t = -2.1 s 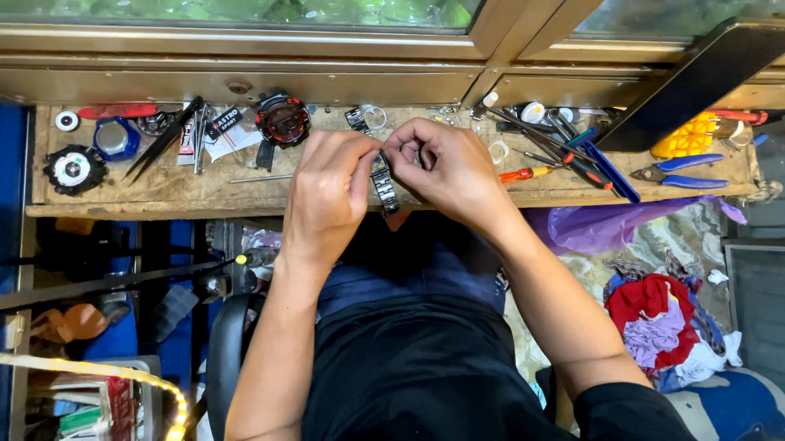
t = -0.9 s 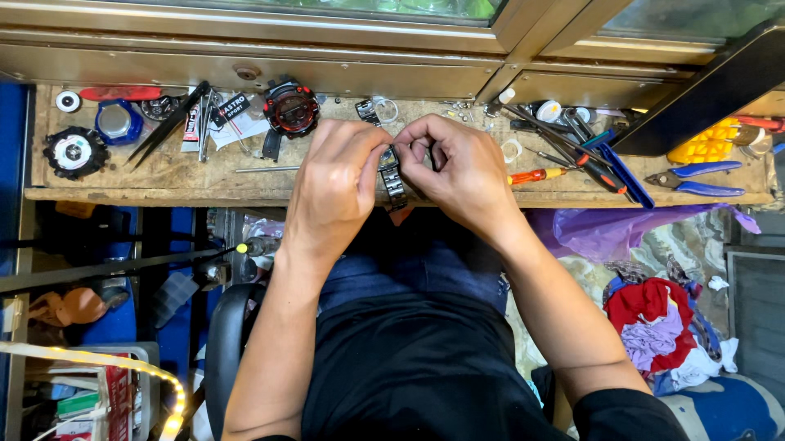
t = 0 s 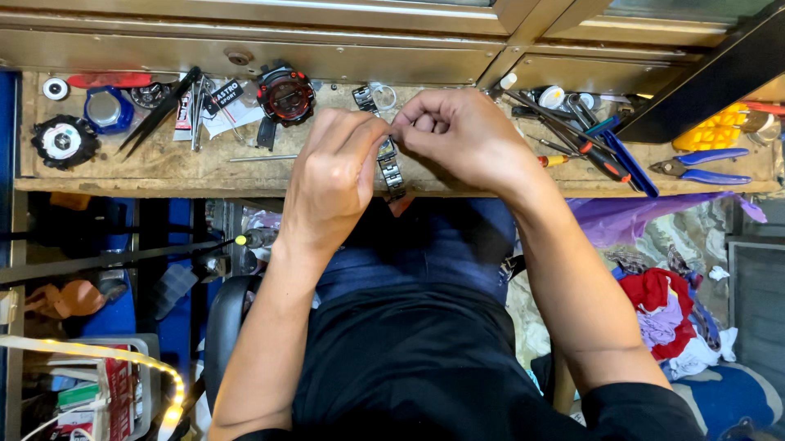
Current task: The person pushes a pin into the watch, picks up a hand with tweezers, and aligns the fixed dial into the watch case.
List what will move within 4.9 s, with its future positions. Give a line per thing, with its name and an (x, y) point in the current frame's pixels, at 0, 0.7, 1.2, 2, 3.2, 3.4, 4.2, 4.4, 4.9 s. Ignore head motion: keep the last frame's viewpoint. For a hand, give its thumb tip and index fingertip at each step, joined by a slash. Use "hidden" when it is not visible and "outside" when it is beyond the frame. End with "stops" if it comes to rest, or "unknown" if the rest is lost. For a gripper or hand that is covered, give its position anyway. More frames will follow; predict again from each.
metal bracelet wristwatch: (384, 148) (385, 151) (381, 145) (377, 141) (404, 127) (398, 135) (365, 138) (365, 138) (365, 145)
left hand: (381, 129)/(389, 129) (379, 137)/(387, 128) (382, 134)/(389, 130) (333, 145)/(340, 141) (387, 128)/(412, 110) (379, 128)/(395, 116) (373, 129)/(364, 112) (376, 128)/(367, 109) (385, 127)/(373, 111)
right hand: (398, 136)/(400, 135) (402, 141)/(403, 133) (416, 126)/(419, 122) (405, 138)/(407, 128) (422, 144)/(430, 155) (413, 155)/(424, 157) (419, 155)/(412, 135) (452, 140)/(437, 113) (430, 136)/(431, 122)

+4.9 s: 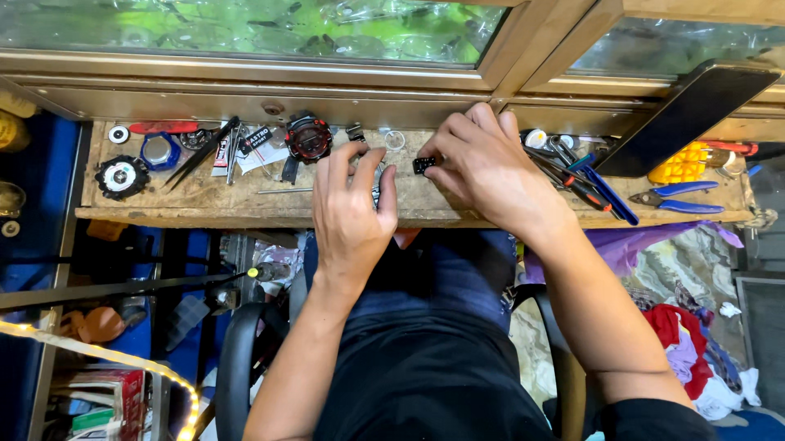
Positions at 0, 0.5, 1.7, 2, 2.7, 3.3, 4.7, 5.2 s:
small black rectangular watch dial: (423, 164) (413, 185) stops
black tweezers: (204, 152) (204, 152) (204, 152) (204, 152) (204, 152) (203, 148) (502, 197) (490, 191)
left hand: (393, 164)/(383, 151) (399, 165)/(401, 159) (425, 189)/(417, 168) (411, 188)/(401, 170) (396, 191)/(385, 172) (200, 166)/(199, 154) (433, 192)/(418, 175) (426, 192)/(415, 171)
right hand: (431, 172)/(432, 160) (419, 199)/(422, 187) (591, 200)/(589, 194) (571, 196)/(569, 193) (562, 191)/(562, 187) (583, 194)/(582, 193) (484, 190)/(492, 182) (469, 180)/(470, 180)

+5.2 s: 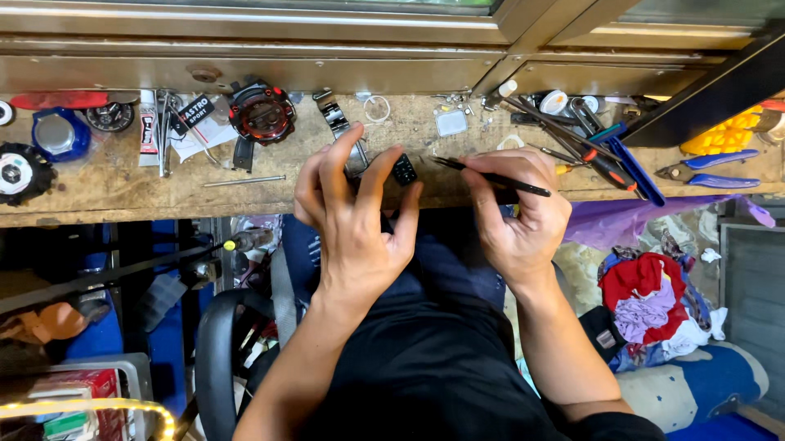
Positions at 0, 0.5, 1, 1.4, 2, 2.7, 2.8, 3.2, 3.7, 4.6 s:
black tweezers: (493, 176) (499, 174) (496, 174) (495, 171) (496, 171) (495, 171) (497, 170) (529, 166) (502, 213) (516, 206)
left hand: (414, 180)/(399, 156) (415, 183)/(399, 156) (415, 184)/(401, 158) (415, 187)/(396, 155) (394, 188)/(375, 158) (378, 216)/(362, 181) (370, 215)/(360, 182) (325, 170)/(365, 129) (313, 139)/(421, 102) (305, 150)/(469, 114)
right hand: (469, 167)/(470, 167) (478, 164)/(478, 164) (474, 163)/(475, 163) (475, 161)/(476, 161) (479, 163)/(479, 161) (476, 163)/(476, 163) (478, 164)/(479, 163) (507, 160)/(511, 158) (481, 216)/(484, 209) (497, 210)/(499, 199)

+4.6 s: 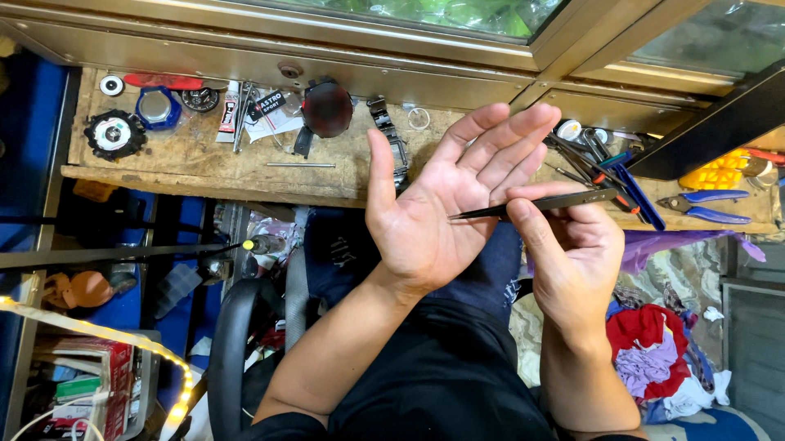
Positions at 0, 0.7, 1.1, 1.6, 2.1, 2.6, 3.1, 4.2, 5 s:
black tweezers: (534, 205) (538, 244) (539, 254) (535, 257) (546, 250) (516, 200) (496, 201) (467, 195) (464, 196)
left hand: (369, 131)/(507, 110) (374, 124)/(514, 111) (383, 124)/(533, 125) (388, 125)/(535, 132) (388, 131)/(514, 139) (444, 187)/(424, 159) (424, 192)/(433, 150) (434, 184)/(435, 170) (434, 183)/(433, 169)
right hand: (518, 202)/(520, 194) (522, 245)/(525, 236) (528, 262)/(519, 253) (526, 267)/(515, 260) (535, 251)/(525, 250) (508, 201)/(498, 197) (500, 204)/(479, 197) (482, 218)/(463, 208) (481, 220)/(463, 208)

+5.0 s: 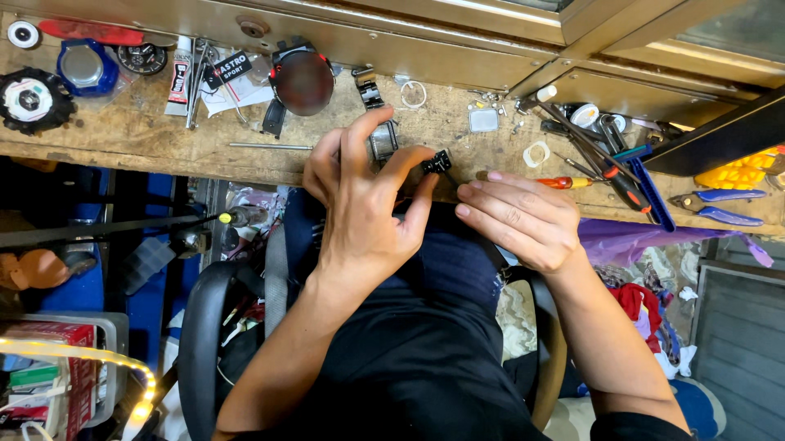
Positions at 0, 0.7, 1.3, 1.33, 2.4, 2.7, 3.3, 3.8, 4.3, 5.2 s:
black tweezers: (464, 192) (462, 191) (462, 191) (462, 190) (524, 196) (480, 189) (462, 192) stops
right hand: (481, 222)/(461, 207) (478, 221)/(460, 206) (479, 223)/(460, 208) (479, 223)/(460, 207) (508, 195)/(514, 172) (463, 185)/(460, 164) (455, 184)/(451, 171) stops

